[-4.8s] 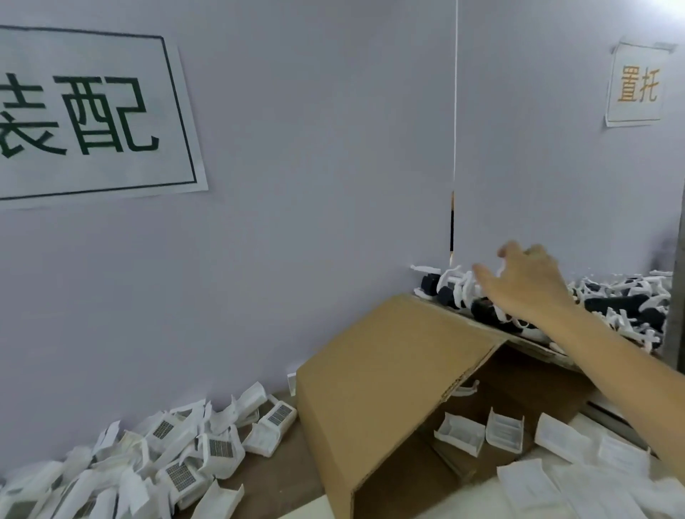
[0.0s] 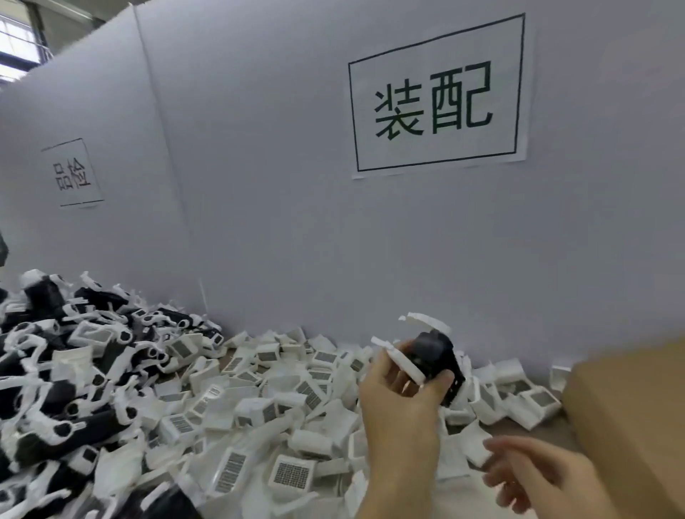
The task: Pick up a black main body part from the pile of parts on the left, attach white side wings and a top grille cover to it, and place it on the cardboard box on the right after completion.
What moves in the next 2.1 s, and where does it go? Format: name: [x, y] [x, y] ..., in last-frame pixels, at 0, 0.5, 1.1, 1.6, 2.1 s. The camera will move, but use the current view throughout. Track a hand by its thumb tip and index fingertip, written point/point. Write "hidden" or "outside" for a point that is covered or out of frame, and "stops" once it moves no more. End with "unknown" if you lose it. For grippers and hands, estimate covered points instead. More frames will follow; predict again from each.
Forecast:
black robot dog body with white legs: hidden [533, 417] [494, 414] [513, 425] [517, 433]

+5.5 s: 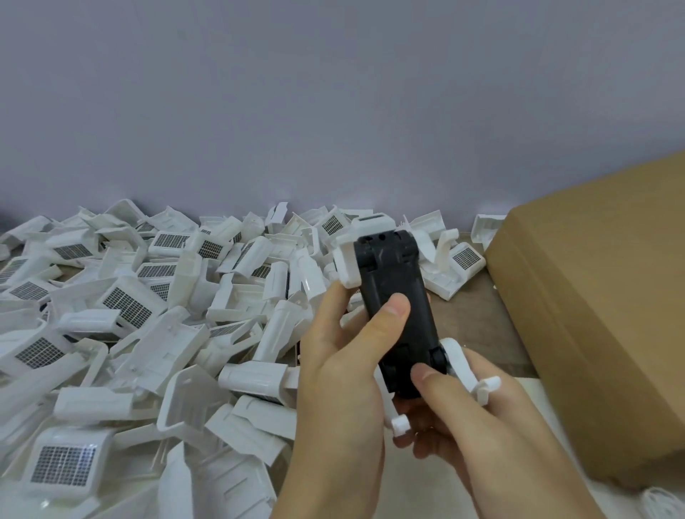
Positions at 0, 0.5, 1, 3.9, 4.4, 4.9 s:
black robot dog body with white legs: [397, 312] hidden hidden hidden hidden [313, 293]

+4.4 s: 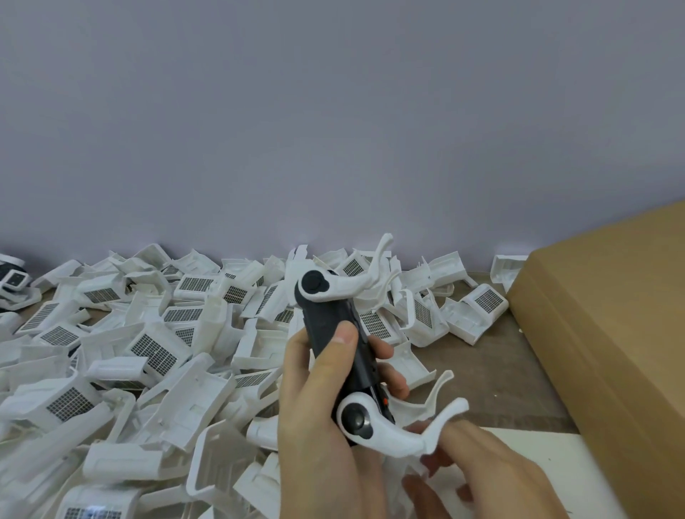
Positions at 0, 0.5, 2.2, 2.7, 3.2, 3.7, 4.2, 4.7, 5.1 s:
black robot dog body with white legs: hidden [347, 350] hidden hidden [425, 347] [482, 368] [474, 366] stops
white grille cover: hidden [450, 453] hidden hidden [516, 367] [516, 380] [493, 379] [498, 376] [502, 374]

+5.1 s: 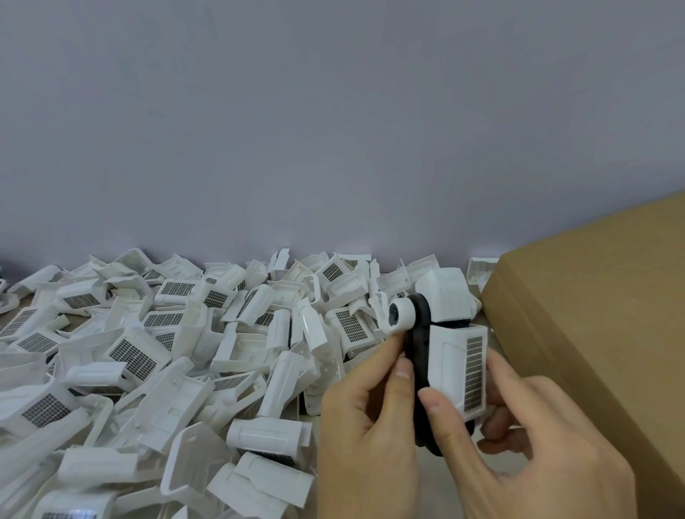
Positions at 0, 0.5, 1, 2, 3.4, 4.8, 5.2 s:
black robot dog body with white legs: [439, 361] [416, 361] [455, 383] [464, 400] [445, 364] [455, 393] [440, 400]
white grille cover: [459, 370] [421, 368] [452, 398] [461, 412] [446, 359] [461, 371] [452, 373]
left hand: [403, 356]/[440, 332] [447, 375]/[432, 328] [476, 392]/[469, 350] [472, 360]/[486, 395] [460, 377]/[463, 351] [387, 343]/[388, 314] [385, 355]/[371, 332]
right hand: [417, 406]/[432, 346] [415, 399]/[415, 339] [481, 388]/[437, 361] [497, 383]/[440, 361] [458, 379]/[450, 361] [479, 370]/[461, 392] [509, 374]/[440, 382]

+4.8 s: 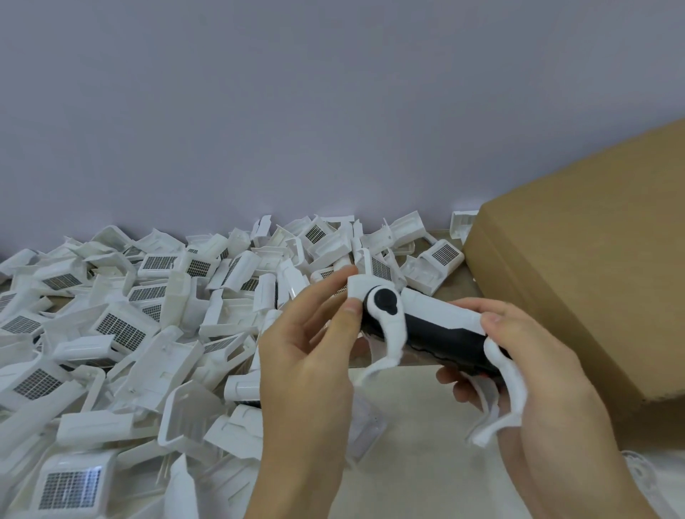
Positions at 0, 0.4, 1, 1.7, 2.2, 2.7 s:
black robot dog body with white legs: [433, 332] [419, 338] [406, 318] [418, 324] [405, 335] [377, 326]
white grille cover: [439, 311] [429, 312] [423, 325] [416, 338] [399, 334] [376, 321]
left hand: [367, 292]/[366, 262] [362, 299]/[350, 280] [323, 285]/[321, 290] [350, 298]/[368, 275] [319, 279]/[350, 323] [310, 265]/[329, 314]
right hand: [457, 311]/[438, 330] [484, 310]/[420, 324] [464, 327]/[430, 323] [469, 314]/[433, 352] [491, 309]/[472, 272] [410, 384]/[410, 308]

